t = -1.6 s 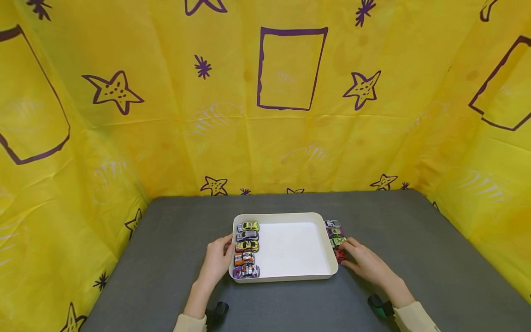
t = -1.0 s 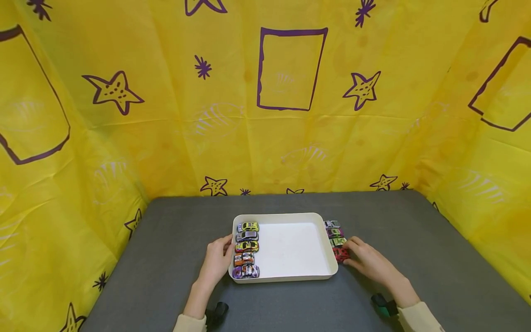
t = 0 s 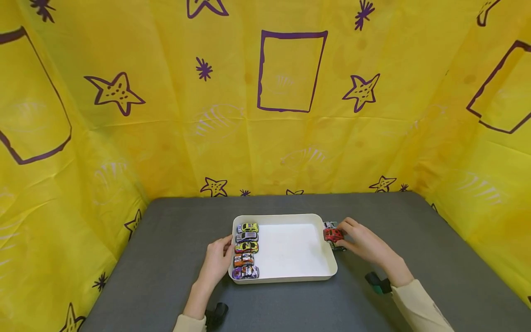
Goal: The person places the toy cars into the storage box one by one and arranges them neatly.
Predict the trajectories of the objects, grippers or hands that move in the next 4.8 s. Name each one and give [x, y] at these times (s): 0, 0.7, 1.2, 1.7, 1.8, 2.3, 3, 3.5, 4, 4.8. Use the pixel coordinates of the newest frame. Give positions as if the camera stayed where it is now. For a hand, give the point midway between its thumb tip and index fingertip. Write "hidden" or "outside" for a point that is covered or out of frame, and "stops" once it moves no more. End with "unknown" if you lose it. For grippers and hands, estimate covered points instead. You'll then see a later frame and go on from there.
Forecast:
red toy car: [334, 235] [313, 228] [300, 227] [291, 227] [289, 227] [282, 226] [275, 227] stops
right hand: [336, 242] [314, 234] [301, 233] [292, 232] [290, 232] [282, 232] [273, 230] [272, 230] [272, 230] [281, 221]

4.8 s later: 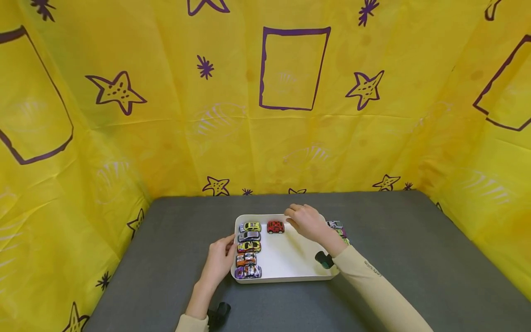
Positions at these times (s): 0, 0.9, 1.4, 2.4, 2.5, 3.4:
right hand: [284, 221] [330, 233] [338, 244] [343, 247] stops

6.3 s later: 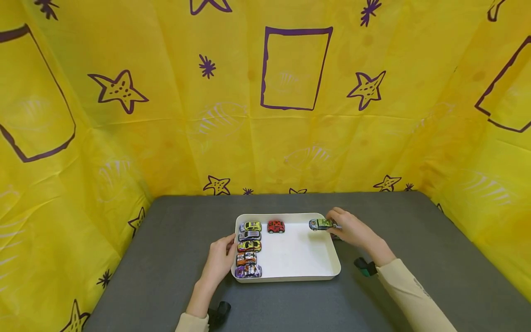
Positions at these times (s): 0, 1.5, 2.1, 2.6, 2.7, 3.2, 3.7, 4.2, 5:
green and gray toy car: [320, 224] [291, 227] [284, 232] [280, 234] stops
right hand: [326, 229] [296, 231] [288, 235] [284, 238] [283, 239] [282, 240] [281, 240] [281, 239] [293, 226]

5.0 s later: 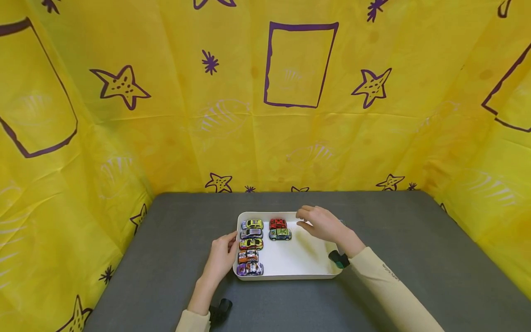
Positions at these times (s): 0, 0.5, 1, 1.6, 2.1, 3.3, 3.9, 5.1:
right hand: [295, 225] [318, 224] [335, 231] [340, 237] [341, 237] [341, 237] [344, 236] [344, 229]

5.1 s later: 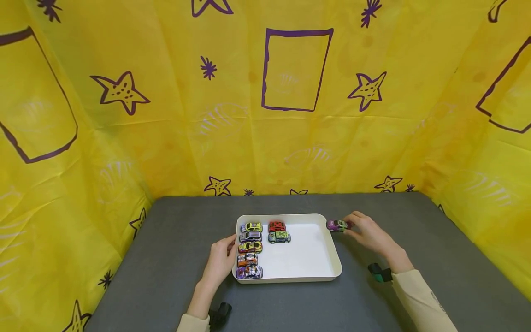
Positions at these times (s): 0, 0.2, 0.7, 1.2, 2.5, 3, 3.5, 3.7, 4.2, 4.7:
purple and green toy car: [337, 226] [333, 225] [321, 225] [312, 227] [288, 237] [283, 241] [281, 245] stops
right hand: [342, 230] [338, 230] [326, 230] [316, 232] [292, 241] [288, 245] [285, 249] stops

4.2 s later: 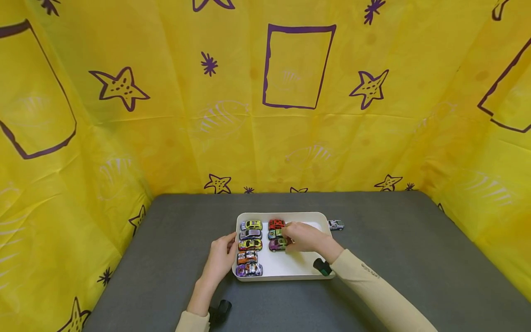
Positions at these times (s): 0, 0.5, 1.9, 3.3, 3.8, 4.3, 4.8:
right hand: [284, 249] [285, 250] [322, 230] [336, 226] stops

